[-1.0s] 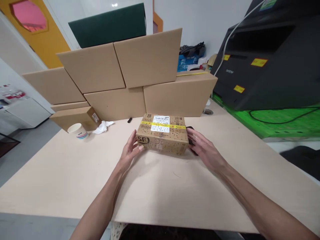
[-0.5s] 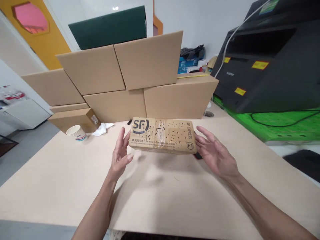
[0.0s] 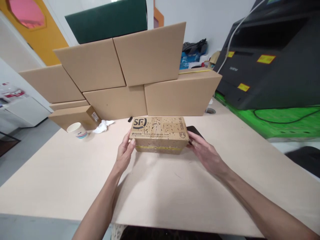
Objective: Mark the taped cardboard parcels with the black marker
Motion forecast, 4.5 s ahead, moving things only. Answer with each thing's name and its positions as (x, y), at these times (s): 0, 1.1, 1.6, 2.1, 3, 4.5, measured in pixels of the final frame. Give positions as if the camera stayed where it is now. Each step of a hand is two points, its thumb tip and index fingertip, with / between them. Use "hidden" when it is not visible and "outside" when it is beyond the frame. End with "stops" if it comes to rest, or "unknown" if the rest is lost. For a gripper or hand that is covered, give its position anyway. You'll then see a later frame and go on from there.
small cardboard parcel with yellow tape: (159, 134) (167, 138) (165, 138) (166, 140) (172, 134) (160, 136)
left hand: (134, 139)/(134, 127) (141, 140)/(138, 136) (150, 152)/(142, 130) (141, 151)/(142, 135) (140, 151)/(145, 149) (146, 142)/(144, 134)
right hand: (194, 144)/(186, 131) (210, 142)/(205, 125) (200, 142)/(191, 125) (209, 134)/(192, 126) (199, 144)/(200, 124) (190, 141)/(196, 131)

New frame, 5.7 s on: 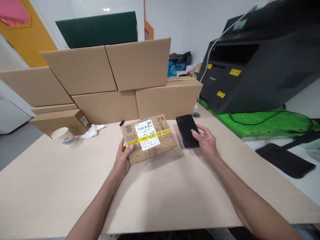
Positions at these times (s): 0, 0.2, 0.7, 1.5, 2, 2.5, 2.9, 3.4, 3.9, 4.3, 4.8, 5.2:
black smartphone with red edge: (189, 131) (188, 131) (174, 145) (170, 148) (170, 146) (167, 149) (172, 143) (188, 134) (187, 137) (186, 138) (186, 139) (183, 140)
right hand: (191, 130)/(195, 126) (193, 131)/(195, 124) (179, 143)/(176, 134) (176, 145)/(174, 137) (176, 146)/(176, 136) (174, 148)/(174, 137) (179, 143)/(182, 133) (192, 131)/(197, 131) unknown

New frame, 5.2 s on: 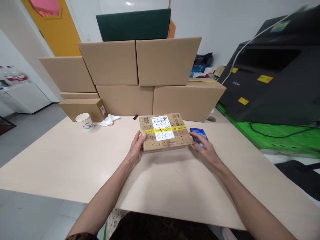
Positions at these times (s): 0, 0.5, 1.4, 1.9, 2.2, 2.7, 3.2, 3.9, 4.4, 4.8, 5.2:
small cardboard parcel with yellow tape: (165, 132) (173, 128) (163, 133) (168, 130) (165, 131) (162, 131) (168, 127) (172, 131) (166, 134) (178, 130) (174, 133)
left hand: (145, 132)/(146, 129) (138, 132)/(142, 124) (147, 135)/(144, 128) (144, 133)/(145, 128) (140, 129)/(144, 131) (142, 132)/(139, 132) (142, 133)/(139, 123) (147, 141)/(133, 118) (137, 130)/(145, 124) (155, 148)/(152, 129) (153, 142)/(151, 134)
right hand: (193, 141)/(188, 134) (207, 133)/(201, 123) (195, 140)/(190, 133) (199, 139)/(195, 133) (196, 141)/(191, 135) (196, 144)/(190, 135) (209, 142)/(200, 131) (215, 138)/(204, 127) (204, 139)/(194, 130) (212, 134)/(202, 128) (203, 136)/(198, 130)

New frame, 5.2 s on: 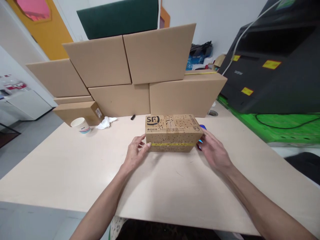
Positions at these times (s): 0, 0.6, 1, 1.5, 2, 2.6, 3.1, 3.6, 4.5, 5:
small cardboard parcel with yellow tape: (173, 133) (173, 129) (158, 133) (171, 127) (162, 135) (170, 129) (168, 124) (155, 124) (156, 126) (165, 136)
left hand: (151, 143)/(149, 135) (150, 152)/(144, 128) (138, 134)/(137, 128) (154, 149)/(145, 127) (143, 138)/(132, 124) (152, 148)/(142, 127) (152, 152)/(139, 126) (149, 140)/(140, 129) (149, 147)/(135, 124) unknown
right hand: (204, 134)/(198, 127) (202, 132)/(196, 131) (201, 138)/(190, 134) (201, 138)/(196, 127) (201, 150)/(198, 135) (198, 139)/(195, 128) (195, 138)/(192, 135) (186, 142)/(183, 139) (173, 142)/(173, 130) (177, 149)/(178, 138)

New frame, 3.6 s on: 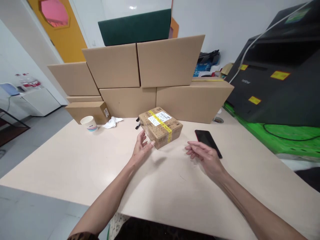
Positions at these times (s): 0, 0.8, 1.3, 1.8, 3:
small cardboard parcel with yellow tape: (161, 127) (161, 128) (170, 139) (171, 145) (177, 149)
left hand: (155, 141)/(145, 130) (154, 148)/(141, 125) unknown
right hand: (191, 146)/(188, 143) (177, 145)/(178, 133) (181, 152)/(182, 142) (181, 153)/(181, 142) (190, 130)/(180, 129)

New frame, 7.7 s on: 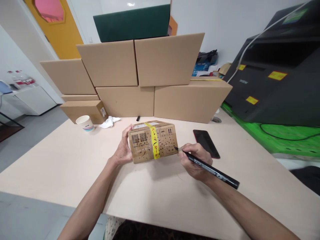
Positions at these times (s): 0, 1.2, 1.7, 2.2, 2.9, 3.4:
black marker pen: (208, 168) (200, 179) (196, 176) (203, 170) (198, 168) (207, 174)
right hand: (181, 151)/(184, 153) (173, 158)/(175, 161) (173, 157)/(173, 159) (177, 152)/(178, 153) (174, 153)/(174, 153) (182, 156)/(181, 158)

